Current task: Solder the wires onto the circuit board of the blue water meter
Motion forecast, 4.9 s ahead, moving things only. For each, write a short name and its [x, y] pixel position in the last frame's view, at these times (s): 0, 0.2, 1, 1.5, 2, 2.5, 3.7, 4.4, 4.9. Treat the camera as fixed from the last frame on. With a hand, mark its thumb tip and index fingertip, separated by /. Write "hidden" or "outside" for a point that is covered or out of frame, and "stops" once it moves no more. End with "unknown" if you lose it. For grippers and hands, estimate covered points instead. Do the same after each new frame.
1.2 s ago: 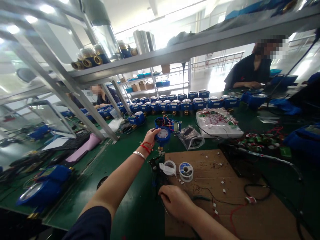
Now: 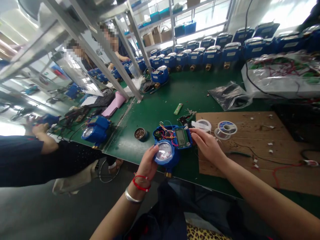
circuit board with LCD and wires: [182, 137] [182, 138] [187, 138] [187, 138] [186, 138] [185, 137] [190, 140] [190, 140] [195, 141]
left hand: [159, 146]/[163, 145] [159, 145]/[163, 145] [178, 149]/[176, 145] [177, 146]/[177, 148] [177, 146]/[178, 148] [174, 146]/[176, 145] [167, 126]/[168, 118] [167, 129]/[168, 123] [179, 143]/[180, 139]
right hand: [192, 134]/[186, 132] [191, 136]/[185, 129] [192, 140]/[191, 132] [192, 138]/[191, 133] [192, 136]/[189, 134] [192, 137]/[187, 131] [196, 134]/[188, 133] [196, 133]/[189, 135] [199, 135]/[195, 138]

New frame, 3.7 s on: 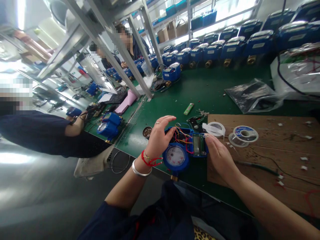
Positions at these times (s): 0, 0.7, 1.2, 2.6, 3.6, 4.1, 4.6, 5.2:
circuit board with LCD and wires: [199, 145] [198, 145] [202, 147] [200, 144] [192, 143] stops
left hand: [174, 128]/[177, 119] [174, 130]/[176, 125] [186, 147]/[188, 143] [170, 125]/[172, 125] [166, 131]/[169, 131] [174, 144]/[178, 144] [181, 138]/[184, 137] [190, 134]/[191, 136]
right hand: [207, 138]/[198, 136] [207, 138]/[198, 139] [209, 140]/[204, 143] [207, 138]/[200, 142] [185, 136]/[184, 136] [189, 135]/[188, 135] [196, 136]/[192, 135] [195, 137]/[194, 138]

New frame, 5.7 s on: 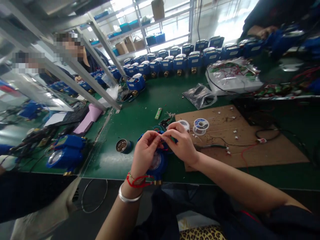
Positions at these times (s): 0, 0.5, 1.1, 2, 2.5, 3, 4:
dark green-handled cutting pliers: [209, 149] [209, 149] [203, 153] [219, 140] [230, 143] [240, 146] [188, 158]
right hand: [165, 137]/[163, 138] [190, 133]/[189, 135] [206, 161]/[205, 145] [217, 141]/[212, 134] [222, 145]/[218, 139] [249, 134]/[228, 122] [182, 162]/[181, 157]

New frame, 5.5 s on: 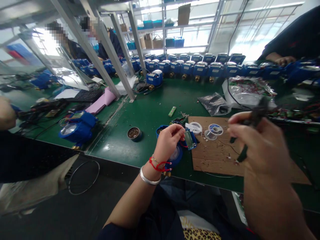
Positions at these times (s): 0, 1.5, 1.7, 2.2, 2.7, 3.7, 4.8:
circuit board with LCD and wires: [190, 139] [183, 138] [183, 138] [183, 139] [183, 139] [183, 135] [188, 137]
dark green-handled cutting pliers: [253, 123] [189, 137] [190, 137] [189, 138] [189, 138] [269, 134] [199, 142]
left hand: [184, 129]/[184, 132] [180, 131]/[181, 132] [180, 131]/[182, 132] [180, 132]/[182, 132] [181, 131]/[182, 133] [174, 129]/[174, 132] [181, 129]/[181, 132]
right hand: [229, 127]/[227, 124] [188, 142]/[191, 145] [188, 142]/[191, 145] [188, 141]/[190, 144] [188, 141]/[189, 144] [256, 112]/[241, 107] [195, 143]/[196, 147]

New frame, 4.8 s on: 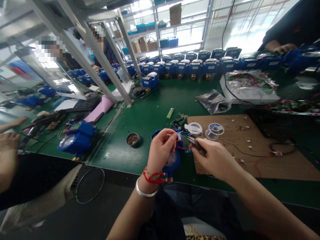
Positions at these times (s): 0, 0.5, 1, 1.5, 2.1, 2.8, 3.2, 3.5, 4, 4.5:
circuit board with LCD and wires: [186, 142] [181, 143] [181, 143] [185, 139] [185, 139] [185, 137] [182, 138] [182, 138] [180, 140] [178, 141]
dark green-handled cutting pliers: [198, 146] [189, 142] [190, 140] [225, 134] [205, 147] [209, 154] stops
left hand: [177, 134]/[178, 137] [177, 135]/[178, 136] [178, 135]/[179, 137] [176, 132]/[176, 137] [173, 132]/[175, 135] [173, 132]/[176, 133] [173, 133]/[176, 133] [172, 132]/[174, 132] stops
right hand: [194, 148]/[196, 151] [186, 144]/[190, 149] [184, 144]/[187, 148] [215, 130]/[211, 127] [205, 152]/[203, 146] [224, 106]/[225, 108] [217, 107]/[220, 105] [218, 105]/[221, 103] [213, 102]/[214, 101] [181, 130]/[178, 131]

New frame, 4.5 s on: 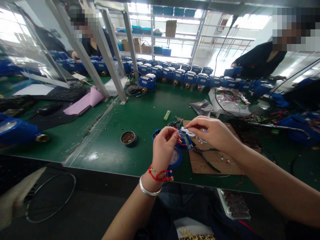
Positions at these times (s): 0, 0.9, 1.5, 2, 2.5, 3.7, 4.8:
right hand: [190, 129]/[187, 130] [188, 130]/[185, 131] [185, 131]/[181, 132] [184, 131]/[183, 130] [183, 131]/[184, 133] [183, 133]/[181, 134] [184, 132]/[181, 131]

